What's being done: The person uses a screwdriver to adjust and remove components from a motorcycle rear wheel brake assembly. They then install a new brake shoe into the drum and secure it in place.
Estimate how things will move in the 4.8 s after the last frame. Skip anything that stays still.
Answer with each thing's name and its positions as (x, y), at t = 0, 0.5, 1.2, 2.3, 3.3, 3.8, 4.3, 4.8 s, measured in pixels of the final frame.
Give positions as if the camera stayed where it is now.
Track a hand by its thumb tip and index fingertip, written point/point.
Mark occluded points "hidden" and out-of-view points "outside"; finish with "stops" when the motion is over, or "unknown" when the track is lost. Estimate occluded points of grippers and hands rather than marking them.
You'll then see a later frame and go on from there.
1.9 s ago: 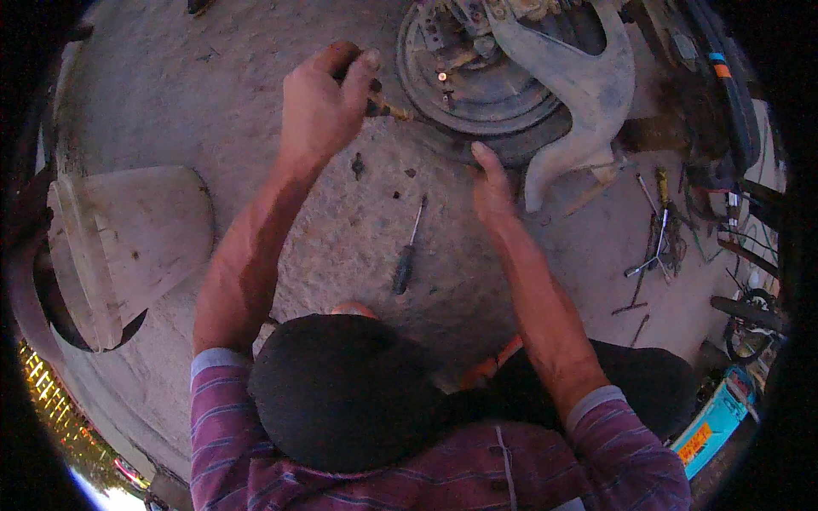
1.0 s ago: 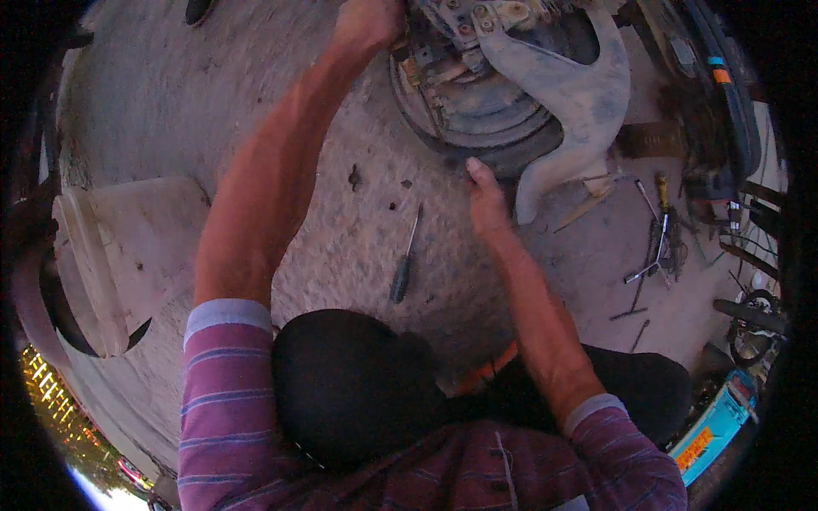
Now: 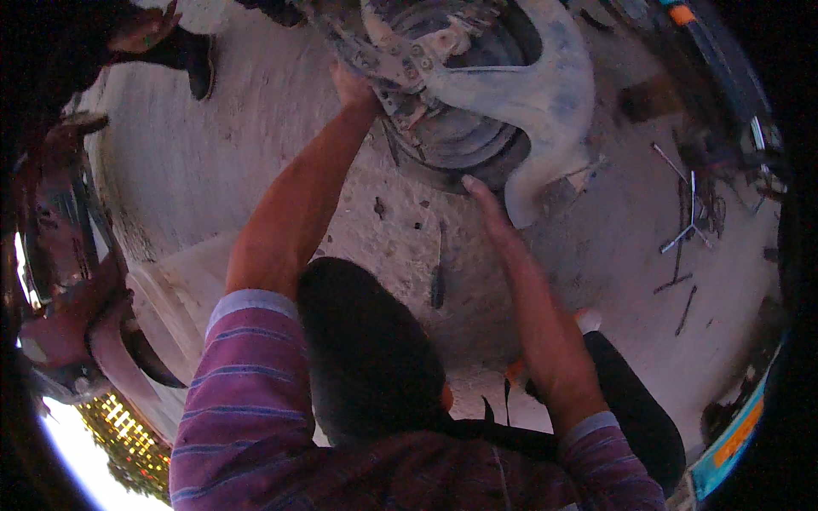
yellow-handled screwdriver: (383, 121) (375, 127) (348, 263) (373, 201) (378, 181) (374, 160) (384, 113) (385, 110)
left hand: (368, 56)/(363, 45) (368, 69)/(365, 60) (339, 286)/(337, 265) (358, 223)/(357, 199) (327, 152)/(350, 158) (312, 103)/(337, 121) (331, 38)/(349, 50) (349, 40)/(365, 37)
right hand: (467, 178)/(468, 162) (460, 166)/(471, 154) (444, 175)/(450, 153) (443, 178)/(446, 165) (448, 177)/(458, 163) (448, 178)/(456, 159) (449, 179)/(456, 162) (458, 176)/(466, 164)

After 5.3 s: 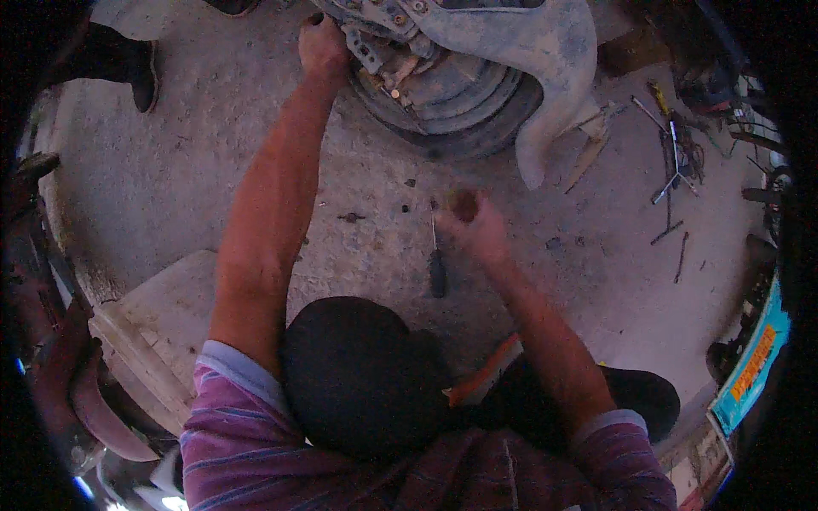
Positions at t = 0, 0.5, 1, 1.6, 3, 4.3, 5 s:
yellow-handled screwdriver: (363, 74) (382, 74) (386, 75) (382, 79) (400, 86) stops
black-handled flat screwdriver: (436, 254) (454, 257) (494, 218) (500, 210) (512, 154) (419, 11) (481, 144)
left hand: (342, 17)/(330, 22) (338, 46)/(335, 43) (349, 29)/(345, 20) (341, 12)/(338, 7) (360, 30)/(335, 25) (347, 24)/(329, 28) (344, 28)/(332, 35)
right hand: (437, 218)/(456, 199) (438, 263)/(451, 242) (499, 235)/(496, 224) (499, 230)/(500, 222) (528, 169)/(531, 140) (404, 23)/(411, 4) outside

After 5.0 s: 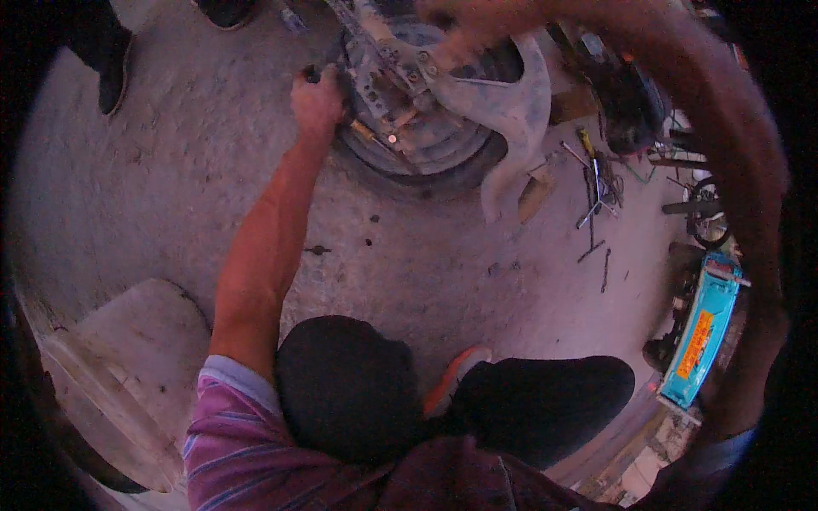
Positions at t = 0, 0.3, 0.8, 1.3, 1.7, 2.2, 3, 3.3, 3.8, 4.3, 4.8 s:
yellow-handled screwdriver: (363, 130) (367, 132) (367, 140) (371, 143) (374, 146) (381, 151) (385, 151) (387, 149) (389, 150) (386, 147) (397, 150)
black-handled flat screwdriver: (465, 185) (473, 227) (451, 268) (422, 256) (411, 249) (420, 244) (429, 235) (457, 217) (423, 248) (433, 255) (457, 256)
left hand: (331, 66)/(312, 69) (337, 67)/(310, 74) (333, 83)/(306, 99) (330, 89)/(306, 106) (328, 97)/(303, 114) (332, 103)/(312, 121) (329, 106)/(312, 123) (332, 107)/(313, 125) (332, 102)/(311, 118) (335, 102)/(314, 95) (381, 158)/(359, 112)
right hand: (459, 62)/(466, 27) (479, 247)/(493, 241) (450, 285)/(451, 291) (418, 267)/(416, 277) (406, 258)/(403, 270) (412, 252)/(409, 259) (419, 244)/(417, 258) (468, 185)/(450, 207) (420, 291)/(415, 269) (433, 288)/(430, 274) (463, 279)/(454, 269)

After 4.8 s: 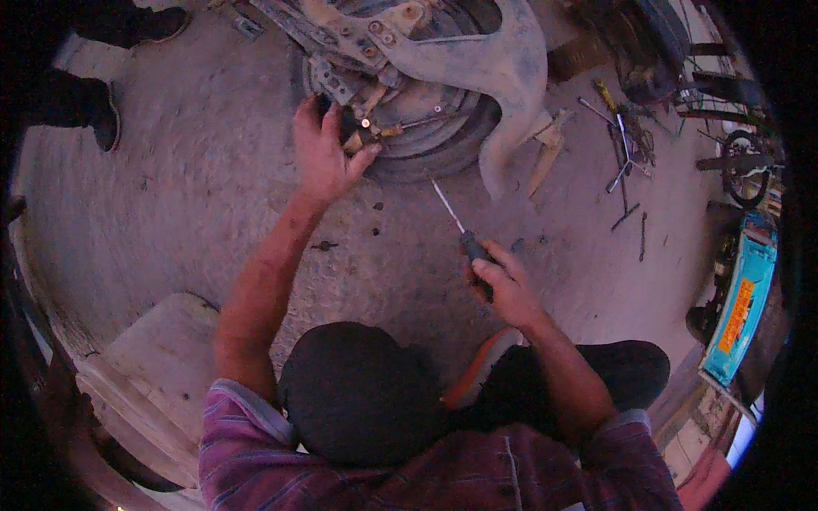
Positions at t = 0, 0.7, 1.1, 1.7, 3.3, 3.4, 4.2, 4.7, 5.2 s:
yellow-handled screwdriver: (387, 133) (397, 134) (402, 137) (407, 137) (413, 134) (413, 135) (408, 139) (411, 140) (416, 141)
black-handled flat screwdriver: (468, 239) (472, 224) (478, 221) (476, 208) (350, 162) (357, 173) (489, 217) (432, 211) (445, 206)
left hand: (372, 143)/(338, 100) (392, 151)/(349, 106) (393, 156)/(349, 110) (400, 157)/(354, 113) (398, 143)/(351, 109) (402, 147)/(351, 109) (404, 158)/(354, 114) stops
right hand: (475, 264)/(467, 253) (482, 240)/(470, 242) (484, 232)/(476, 231) (474, 220)/(461, 222) (357, 129)/(340, 132) (358, 146)/(341, 147) (505, 223)/(475, 226) (432, 196)/(406, 210) (438, 203)/(414, 214)

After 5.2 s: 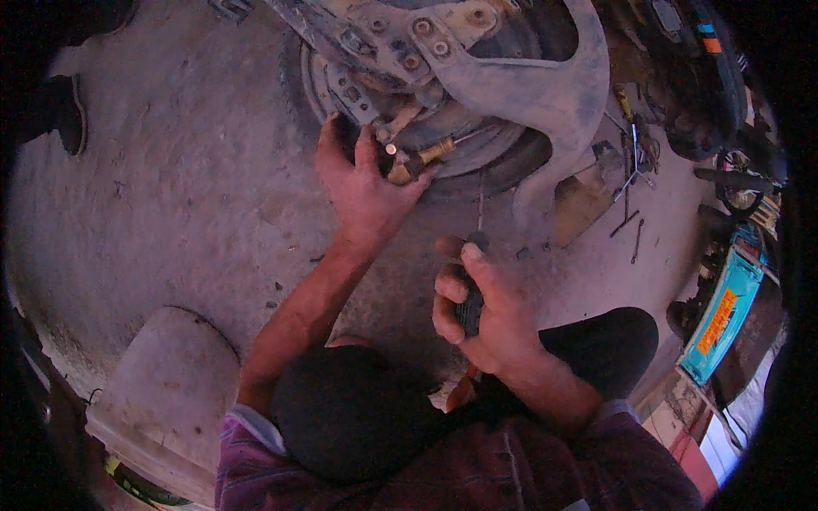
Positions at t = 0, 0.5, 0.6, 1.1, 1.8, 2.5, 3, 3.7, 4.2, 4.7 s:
yellow-handled screwdriver: (436, 152) (433, 152) (432, 152) (432, 147) (432, 142) (440, 145) (441, 144) (425, 141) (430, 132) hidden
black-handled flat screwdriver: (476, 248) (386, 161) (382, 231) (476, 262) (493, 244) (465, 244) (464, 256) (414, 241) (369, 181) (371, 146)
left hand: (423, 172)/(368, 122) (404, 163)/(367, 119) (406, 165)/(365, 119) (419, 166)/(368, 116) (429, 163)/(368, 121) (433, 169)/(371, 121) (433, 167)/(371, 118) (403, 158)/(363, 124) (386, 166)/(350, 139) (366, 154)/(345, 138)
right hand: (470, 247)/(439, 250) (405, 141)/(360, 149) (397, 210)/(355, 220) (485, 269)/(454, 281) (500, 243)/(476, 257) (451, 246)/(441, 255) (463, 221)/(443, 226) (428, 177)/(432, 178) (389, 130)/(385, 128) (379, 114)/(363, 113)

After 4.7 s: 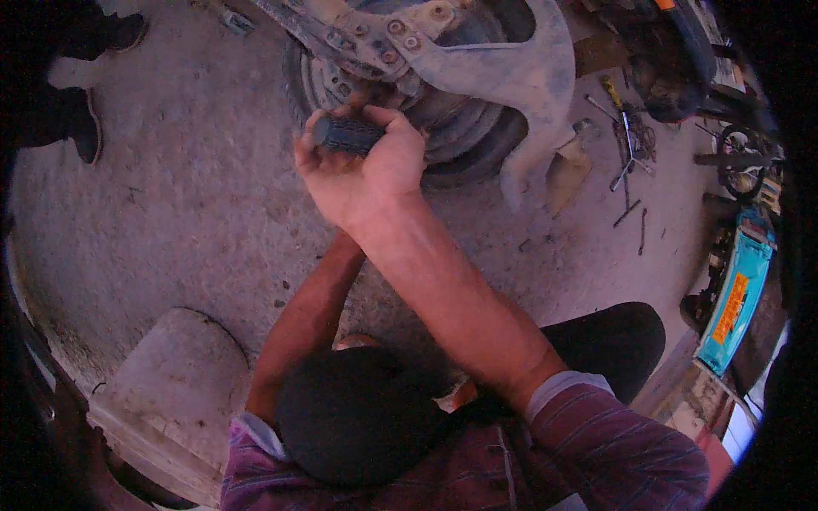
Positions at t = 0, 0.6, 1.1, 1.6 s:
black-handled flat screwdriver: (364, 137) (358, 129) (353, 123) (365, 114)
left hand: (365, 154)/(345, 142) (340, 86)/(310, 53) (336, 76)/(319, 55) (342, 71)/(328, 50)
right hand: (370, 108)/(355, 108) (356, 96)/(312, 95) (475, 173)/(462, 153) (461, 161)/(451, 152)

